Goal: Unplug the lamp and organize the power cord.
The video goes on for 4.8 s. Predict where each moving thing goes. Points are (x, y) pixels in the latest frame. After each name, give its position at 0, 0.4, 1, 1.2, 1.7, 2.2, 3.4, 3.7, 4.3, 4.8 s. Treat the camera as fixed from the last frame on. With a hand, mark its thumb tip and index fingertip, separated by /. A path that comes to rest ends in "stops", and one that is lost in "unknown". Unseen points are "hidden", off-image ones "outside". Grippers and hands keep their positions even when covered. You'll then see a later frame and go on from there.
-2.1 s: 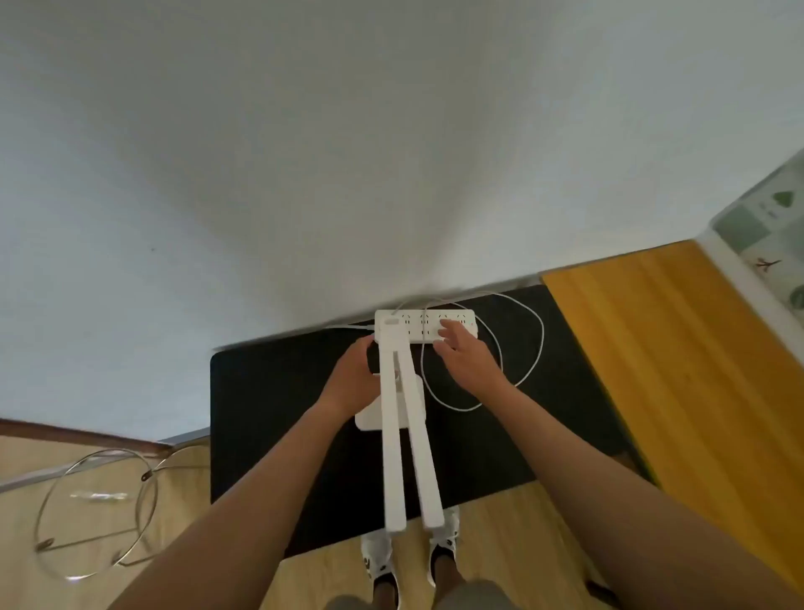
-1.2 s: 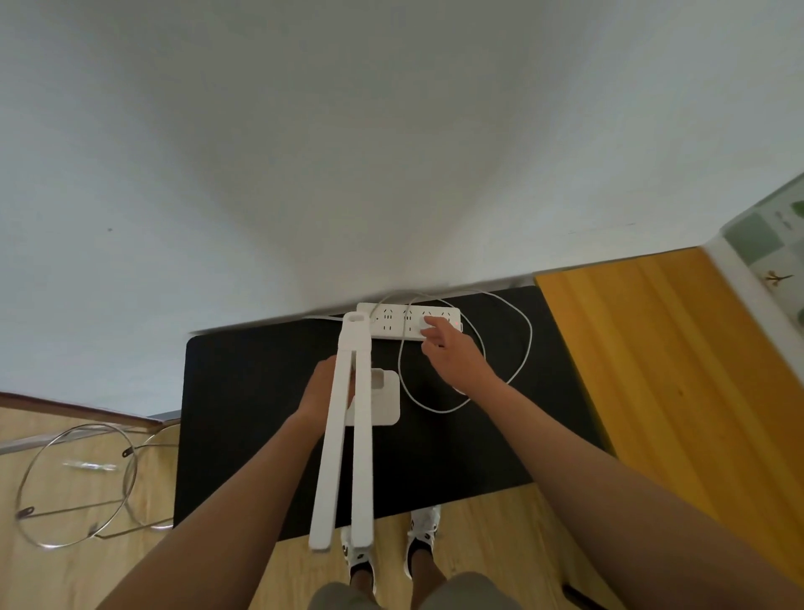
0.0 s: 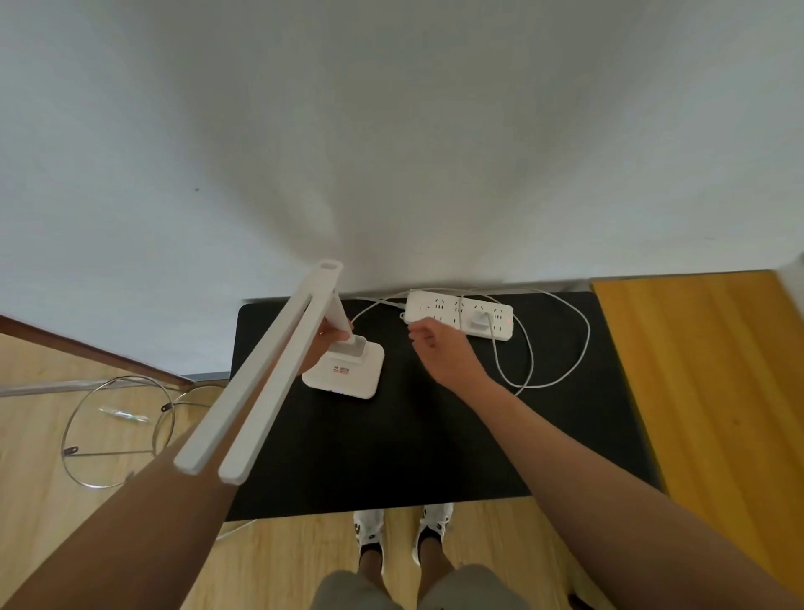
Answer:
white folding desk lamp: (322, 322) (328, 326) (338, 331) (345, 326) stops
white power cord with plug: (509, 346) (509, 346) (480, 330) (476, 328) (472, 325) (471, 327) (488, 318) (523, 306) (565, 296) (678, 257)
white power strip: (459, 314) (459, 314) (459, 314) (459, 314) (457, 306) (460, 308) (476, 306) (497, 303) (564, 323) (564, 323)
right hand: (416, 339)/(409, 328) (524, 306)/(514, 292) (482, 334)/(479, 309) (475, 333)/(477, 310) (475, 323)/(476, 310) (478, 325)/(477, 309) (497, 313)/(504, 296) (533, 296)/(545, 294) (588, 299)/(576, 302) (716, 229)/(703, 249)

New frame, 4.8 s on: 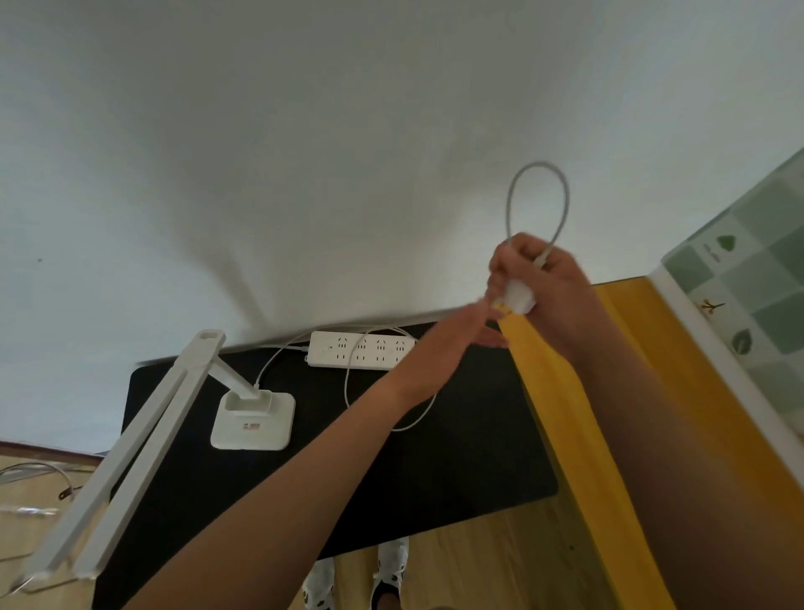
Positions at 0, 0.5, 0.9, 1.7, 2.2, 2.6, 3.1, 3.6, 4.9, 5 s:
white power cord with plug: (521, 277) (619, 253) (433, 330) (453, 296) (533, 271) (441, 323) (417, 334) (487, 251) (369, 337) (369, 332)
left hand: (510, 316)/(504, 320) (380, 281)/(404, 297) (390, 253)/(404, 259) (385, 266)/(411, 283) (349, 294)/(364, 298) (385, 266)/(399, 270) (379, 277)/(392, 278) (387, 344)/(406, 368) (326, 302)/(329, 289) (317, 295)/(326, 288)
right hand: (497, 253)/(494, 271) (593, 228)/(592, 239) (422, 331)/(427, 332) (432, 290)/(427, 305) (509, 264)/(501, 263) (426, 329)/(426, 322) (391, 345)/(389, 355) (459, 254)/(450, 256) (343, 348)/(338, 355) (346, 343)/(341, 352)

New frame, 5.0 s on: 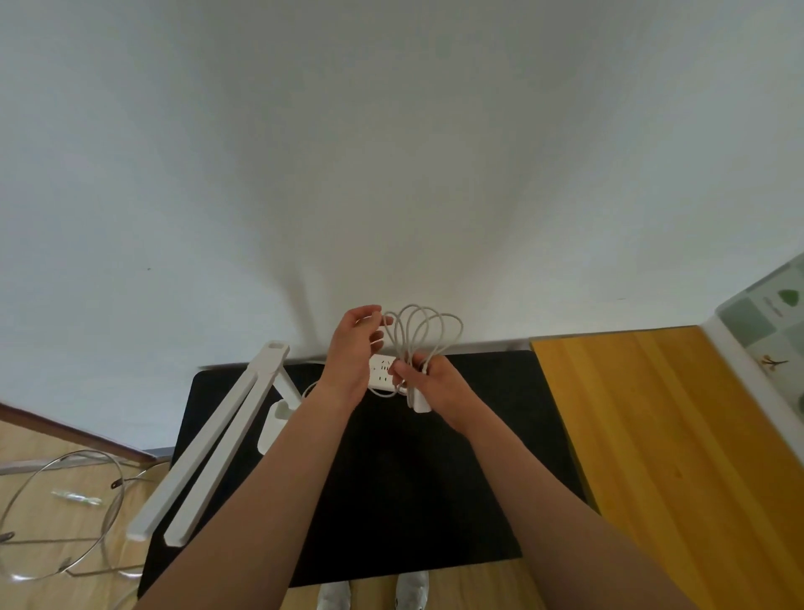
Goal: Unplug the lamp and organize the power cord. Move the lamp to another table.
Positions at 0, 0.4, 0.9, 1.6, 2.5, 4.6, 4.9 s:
white folding desk lamp: (274, 387) (274, 387) (274, 387) (274, 387) (268, 420) hidden hidden
white power cord with plug: (418, 355) (434, 334) (434, 383) (391, 443) (393, 420) hidden outside
left hand: (374, 316)/(382, 311) (368, 385)/(371, 403) (376, 413)/(383, 414) (375, 472)/(380, 491) (312, 421)/(308, 442) outside unknown
right hand: (397, 362)/(392, 371) (408, 342)/(403, 352) (419, 385)/(416, 392) (376, 447)/(377, 455) (378, 425)/(380, 429) unknown

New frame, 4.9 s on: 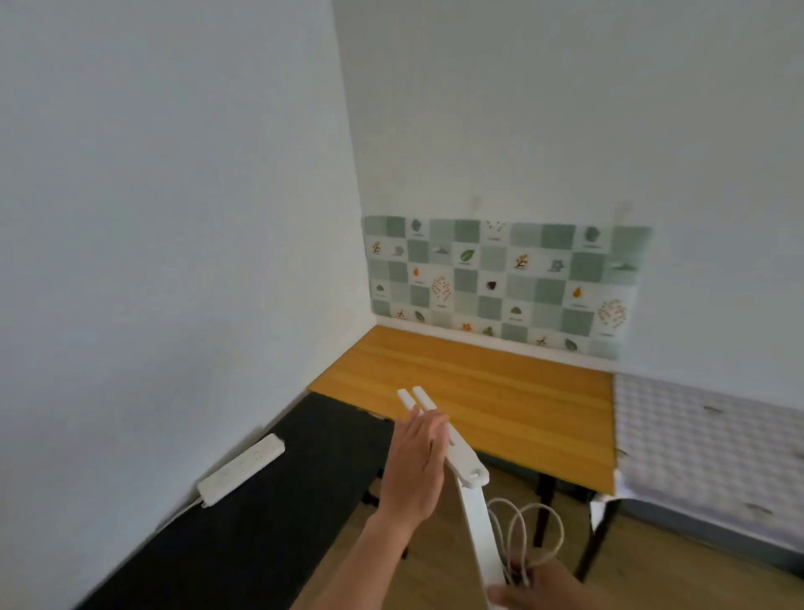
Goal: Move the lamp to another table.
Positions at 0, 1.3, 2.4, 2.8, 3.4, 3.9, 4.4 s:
white folding desk lamp: (472, 509) outside hidden hidden hidden hidden hidden
left hand: (432, 425)/(445, 413) outside unknown
right hand: (483, 593)/(481, 537) outside unknown

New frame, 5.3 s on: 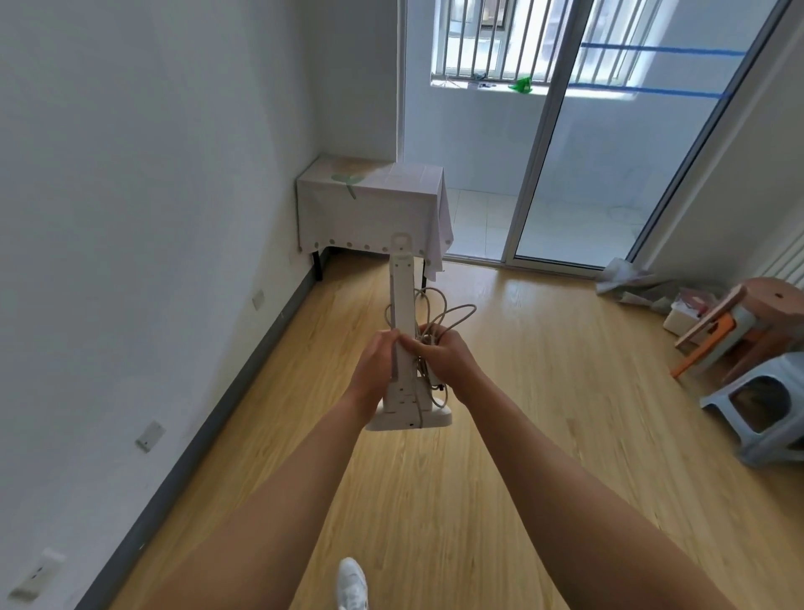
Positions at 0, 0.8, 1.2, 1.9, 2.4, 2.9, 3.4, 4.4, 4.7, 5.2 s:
white folding desk lamp: (404, 343) (351, 232) (364, 213) (393, 173) (388, 159) (373, 144) (372, 138) (369, 124) (359, 117) (350, 112)
white power cord with plug: (433, 328) (370, 221) (381, 204) (407, 166) (399, 153) (384, 137) (382, 132) (377, 119) (366, 112) (358, 107)
left hand: (400, 331)/(410, 341) (346, 220)/(358, 236) (360, 201)/(370, 218) (390, 166)/(396, 181) (384, 153)/(391, 166) (370, 139)/(376, 150) (368, 132)/(375, 143) (365, 121)/(371, 130) (355, 114)/(361, 122) (347, 110)/(355, 115)
right hand: (400, 337)/(407, 340) (348, 226)/(353, 229) (361, 207)/(367, 212) (391, 169)/(395, 173) (385, 156)/(390, 159) (370, 139)/(375, 144) (369, 135)/(373, 138) (368, 122)/(370, 125) (357, 116)/(359, 117) (348, 110)/(350, 112)

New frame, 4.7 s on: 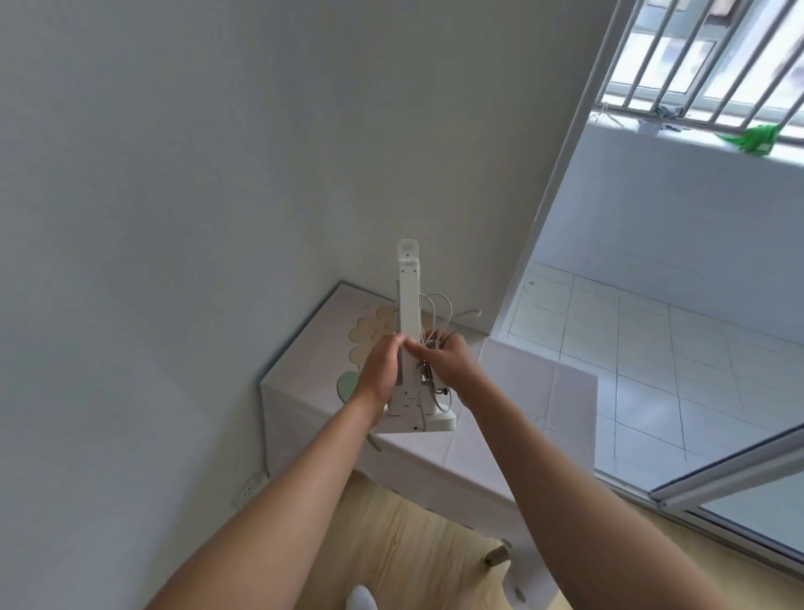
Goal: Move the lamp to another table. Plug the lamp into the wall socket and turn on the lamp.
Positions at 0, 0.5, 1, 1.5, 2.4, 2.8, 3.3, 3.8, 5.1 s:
white folding desk lamp: (411, 345) (392, 299) (384, 279) (359, 286) (386, 302) (400, 321) (399, 328) (398, 321) (399, 293)
white power cord with plug: (437, 335) (416, 290) (406, 269) (420, 257) (425, 292) (425, 312) (417, 324) (414, 327) (450, 318)
left hand: (399, 335)/(416, 348) (386, 293)/(404, 306) (375, 271)/(388, 284) (357, 265)/(353, 283) (397, 299)/(385, 297) (410, 314)/(400, 314) (408, 322)/(397, 322) (405, 327)/(393, 328) (390, 295)/(381, 288)
right hand: (407, 344)/(412, 349) (387, 295)/(392, 299) (382, 276)/(385, 276) (405, 270)/(404, 268) (411, 312)/(419, 307) (406, 329)/(416, 322) (408, 334)/(409, 336) (405, 335)/(414, 339) (441, 328)/(441, 327)

